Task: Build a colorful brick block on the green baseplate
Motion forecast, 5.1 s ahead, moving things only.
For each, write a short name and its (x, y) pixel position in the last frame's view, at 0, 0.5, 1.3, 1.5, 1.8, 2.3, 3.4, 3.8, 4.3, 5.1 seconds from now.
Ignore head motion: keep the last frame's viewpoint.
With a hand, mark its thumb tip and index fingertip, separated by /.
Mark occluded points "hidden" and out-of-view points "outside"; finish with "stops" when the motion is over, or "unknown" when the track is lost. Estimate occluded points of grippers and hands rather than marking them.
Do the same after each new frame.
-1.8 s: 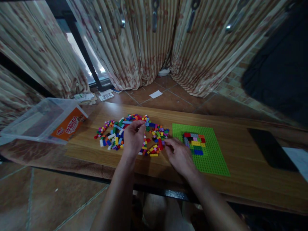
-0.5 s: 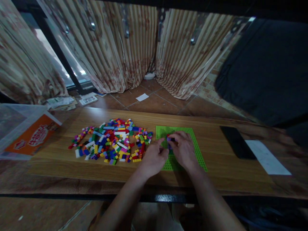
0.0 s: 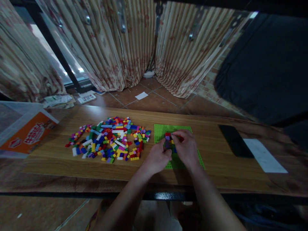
lime green brick: hidden hidden hidden hidden hidden hidden hidden (137, 140) (142, 142) (143, 147)
left hand: (169, 152)/(173, 144) (169, 153)/(173, 144) (157, 140)/(160, 136) (136, 133)/(138, 134) (144, 145)/(139, 146) (138, 145)/(137, 147) (123, 138)/(124, 134) (127, 137)/(131, 134) (135, 143)/(140, 136) (126, 134)/(129, 131)
right hand: (174, 135)/(172, 135) (170, 137)/(167, 138) (180, 132)/(178, 132) (179, 132)/(177, 133) (172, 134)/(170, 134) (169, 134)/(167, 135) (141, 143)/(138, 138) (136, 140)/(137, 137) (142, 141)/(143, 142) (137, 160)/(134, 159)

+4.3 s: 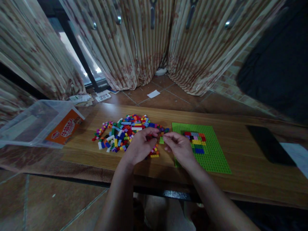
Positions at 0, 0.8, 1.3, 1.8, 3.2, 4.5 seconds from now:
narrow yellow brick: (154, 156) (154, 157) (156, 145) hidden hidden hidden
small pale brick: hidden hidden hidden hidden (201, 137) (192, 140)
left hand: (156, 140)/(160, 133) (147, 130)/(149, 127) (139, 128)/(140, 125) (138, 127)/(138, 124) (183, 149)/(187, 143) (190, 152)/(190, 142)
right hand: (163, 138)/(162, 139) (157, 157)/(154, 156) (158, 146)/(156, 147) (155, 142)/(153, 140) (202, 137)/(199, 137) (195, 137)/(194, 139)

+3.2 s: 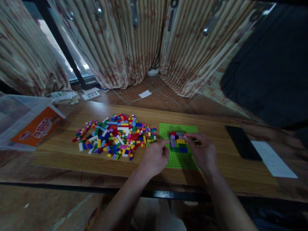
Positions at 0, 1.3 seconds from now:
small pale brick: (185, 137) (177, 140)
left hand: (168, 149)/(172, 143) (174, 151)/(175, 142)

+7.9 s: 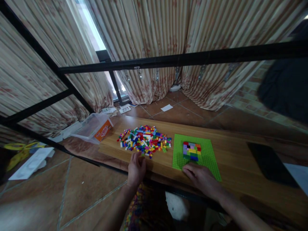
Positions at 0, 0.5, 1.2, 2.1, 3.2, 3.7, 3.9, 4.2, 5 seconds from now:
left hand: (143, 159)/(142, 153) (164, 155)/(164, 149) (169, 148)/(171, 141) (167, 149)/(170, 146) (158, 139)/(158, 141) (164, 142)/(163, 141) (160, 141)/(161, 141) (162, 143)/(162, 139) (158, 145)/(158, 144)

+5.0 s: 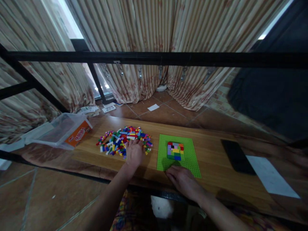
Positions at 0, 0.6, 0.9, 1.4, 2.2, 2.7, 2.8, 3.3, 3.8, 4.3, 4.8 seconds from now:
left hand: (143, 147)/(144, 146) (143, 146)/(143, 146) (143, 145)/(143, 145) (151, 146)/(152, 145) (162, 150)/(164, 150) (171, 151)/(174, 151) (171, 151)/(173, 151) (172, 151)/(173, 151) (171, 151)/(173, 154) (171, 152)/(173, 153) (146, 163)/(150, 162)

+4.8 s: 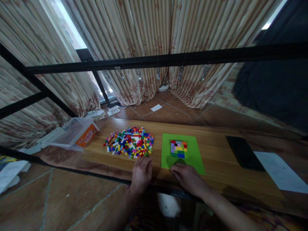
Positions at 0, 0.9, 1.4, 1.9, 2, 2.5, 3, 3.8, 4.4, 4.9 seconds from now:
left hand: (150, 161)/(153, 160) (134, 157)/(135, 154) (137, 156)/(139, 155) (135, 156)/(137, 152) (135, 157)/(137, 153) (141, 159)/(141, 155) (131, 156)/(130, 153) (110, 136)/(111, 132) (116, 136)/(117, 134) (117, 133)/(119, 132)

